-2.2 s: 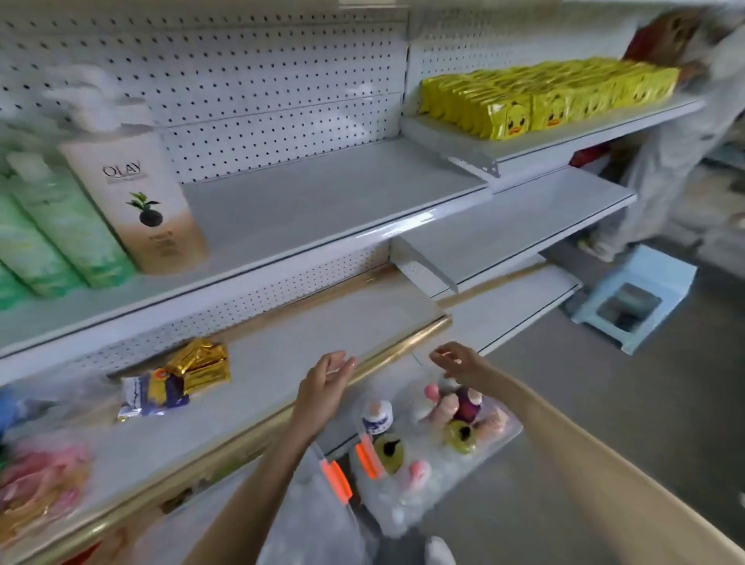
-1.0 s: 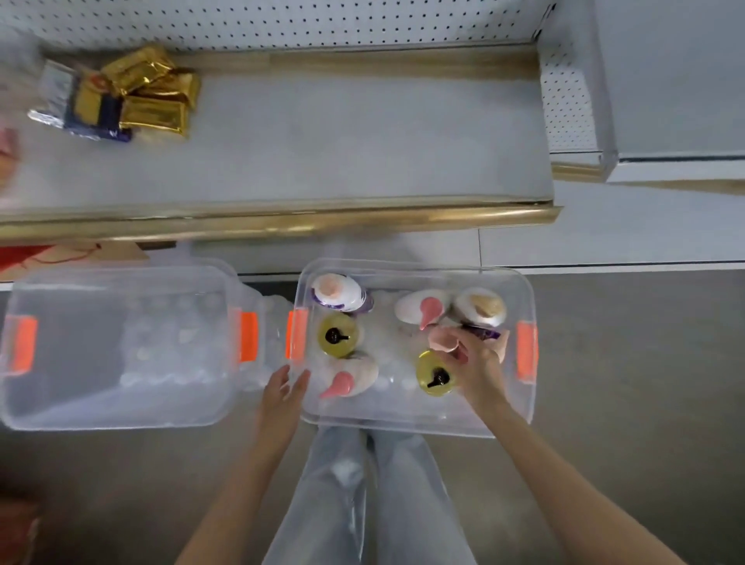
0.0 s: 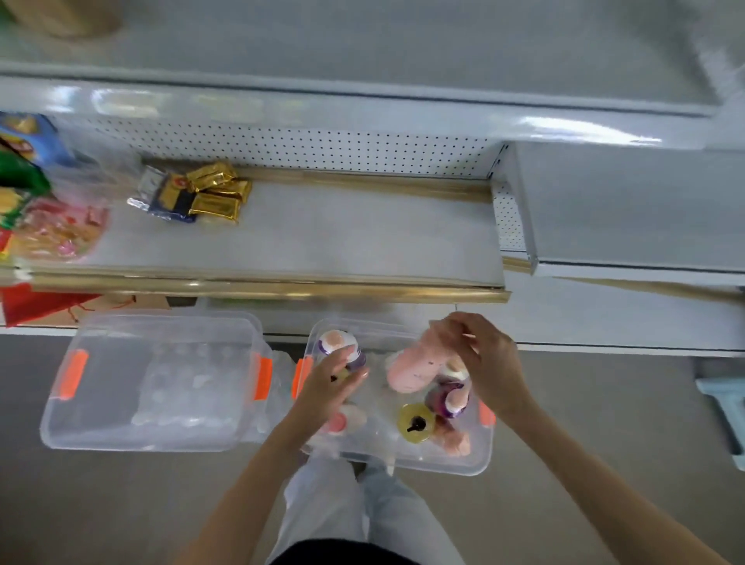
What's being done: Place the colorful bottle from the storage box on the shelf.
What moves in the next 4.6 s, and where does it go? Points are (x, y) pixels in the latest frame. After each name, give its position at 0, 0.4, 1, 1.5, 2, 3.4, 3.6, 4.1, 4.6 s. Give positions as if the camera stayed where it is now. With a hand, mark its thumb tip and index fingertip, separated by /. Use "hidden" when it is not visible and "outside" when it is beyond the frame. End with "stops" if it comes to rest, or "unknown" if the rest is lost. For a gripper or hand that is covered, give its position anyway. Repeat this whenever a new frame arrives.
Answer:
pink pump bottle: (418, 362) (349, 241) (87, 28) outside outside outside stops
left hand: (366, 368)/(357, 346) (372, 294)/(363, 255) (151, 97)/(171, 77) outside outside outside (77, 12)/(89, 5) (368, 282)/(372, 271) (359, 428)/(356, 417)
right hand: (446, 331)/(445, 328) (365, 134)/(360, 143) (87, 23)/outside outside outside outside (225, 12)/outside (424, 294)/(443, 270) (453, 454)/(467, 444)

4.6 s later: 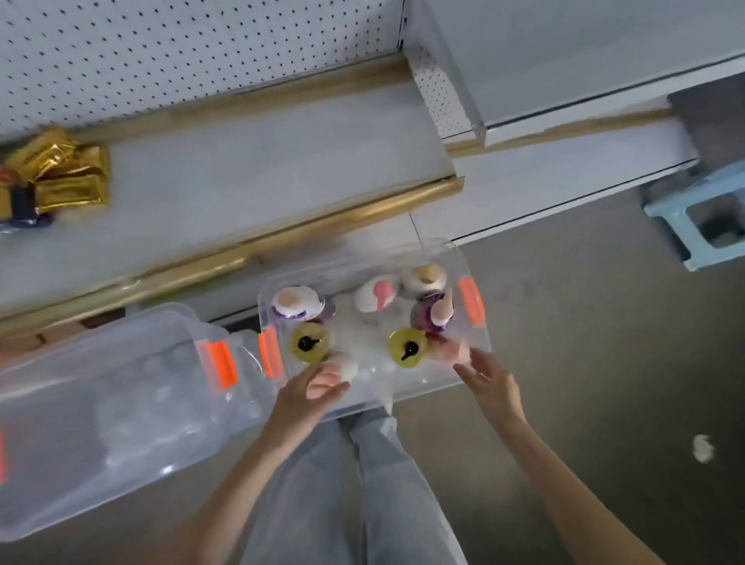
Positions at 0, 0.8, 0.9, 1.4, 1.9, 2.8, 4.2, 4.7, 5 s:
pink pump bottle: (446, 350) (448, 351) (449, 350) (439, 360) outside hidden outside stops
left hand: (347, 389)/(343, 375) (375, 403)/(368, 393) (375, 402)/(369, 394) (381, 369)/(368, 329) (66, 344)/(83, 228) unknown
right hand: (456, 369)/(467, 352) (464, 356)/(461, 359) (467, 358)/(463, 359) (497, 315)/(482, 294) unknown

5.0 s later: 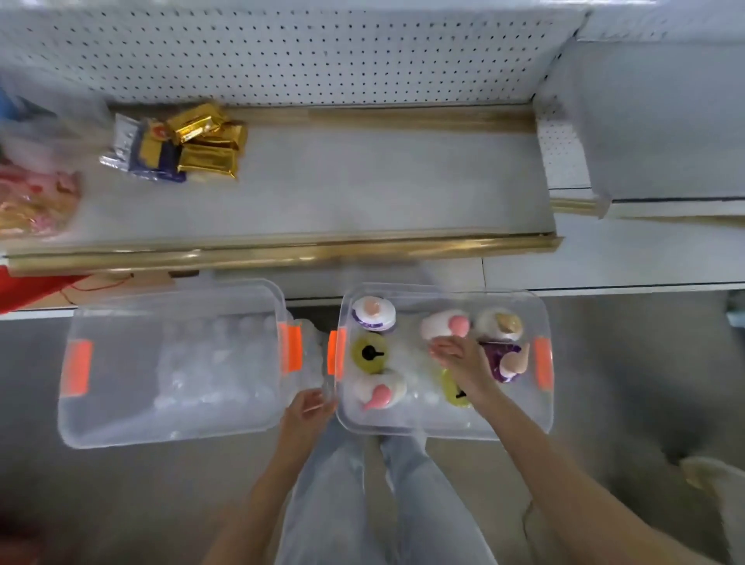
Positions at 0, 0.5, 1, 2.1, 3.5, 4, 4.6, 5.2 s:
yellow bottle with black pump: (455, 389) (455, 389) (460, 385) (457, 387) outside outside outside outside
left hand: (334, 403)/(328, 397) (359, 401)/(348, 396) (360, 404)/(348, 400) (358, 403)/(348, 401) outside outside outside outside
right hand: (429, 355)/(431, 346) (469, 392)/(474, 383) (455, 399)/(461, 389) (457, 393)/(458, 388) unknown

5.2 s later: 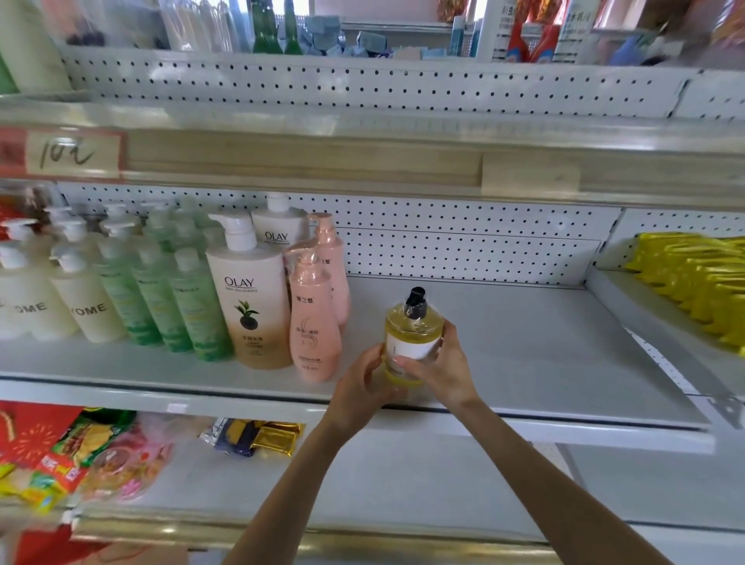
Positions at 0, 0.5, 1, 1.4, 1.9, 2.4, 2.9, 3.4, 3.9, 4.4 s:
yellow bottle with black pump: (412, 340) (405, 323) (401, 307) (393, 291) (389, 282) stops
left hand: (411, 385)/(404, 351) (331, 365)/(329, 365) (333, 369)/(332, 358) (339, 372)/(337, 356) (338, 372)/(337, 355) (338, 372)/(337, 358) (339, 374)/(337, 358) (345, 381)/(348, 374) outside outside
right hand: (393, 361)/(428, 318) (388, 349)/(420, 317) (389, 335)/(415, 309) (382, 316)/(404, 295) (378, 305)/(399, 288) (377, 302)/(399, 286) (376, 300)/(398, 286) (397, 314)/(409, 307) outside outside

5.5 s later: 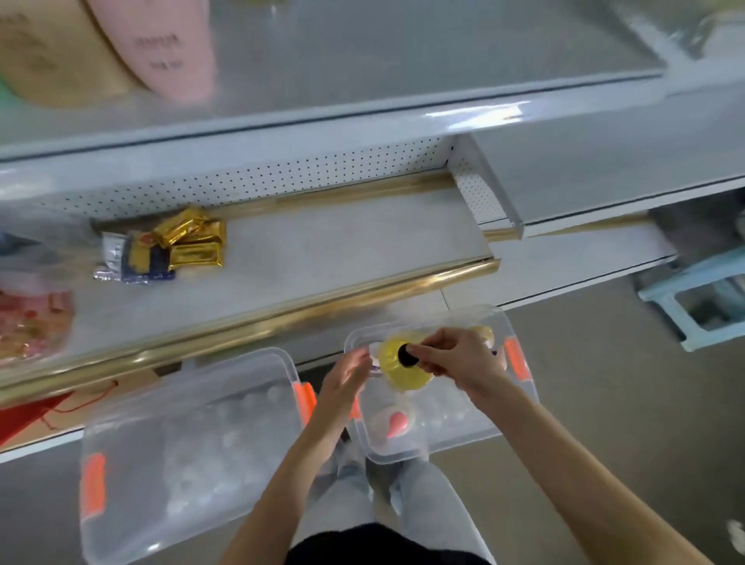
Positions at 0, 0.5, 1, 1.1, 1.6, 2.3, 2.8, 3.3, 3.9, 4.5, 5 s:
yellow bottle with black pump: (404, 361) (457, 188) outside outside outside (282, 14) outside outside outside outside outside
left hand: (372, 356)/(378, 346) (419, 192)/(418, 151) outside outside outside (199, 44)/(206, 35) (182, 42)/(205, 51) (202, 72)/(213, 72) (204, 75)/(214, 68) (209, 78)/(214, 70) (205, 64)/(201, 47)
right hand: (406, 351)/(417, 352) (470, 102)/(509, 98) outside outside outside (274, 55)/outside (255, 38)/outside (253, 44)/outside (253, 34)/outside (262, 31)/outside (307, 18)/outside

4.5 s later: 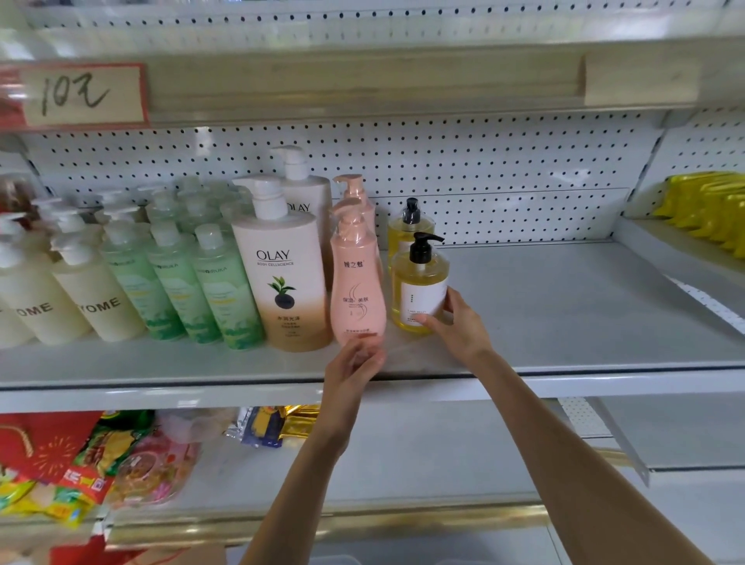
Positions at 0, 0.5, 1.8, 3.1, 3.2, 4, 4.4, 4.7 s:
white Dove bottle with pink pump: hidden hidden outside outside outside outside (602, 337) (547, 296)
left hand: (383, 355)/(387, 350) (386, 354)/(386, 345) outside outside outside (730, 404)/(740, 425) (624, 226)/(635, 247) (530, 221)/(557, 230)
right hand: (414, 314)/(438, 288) (451, 328)/(474, 303) outside outside outside outside/(731, 414) (637, 240)/(603, 245) (550, 229)/(540, 227)

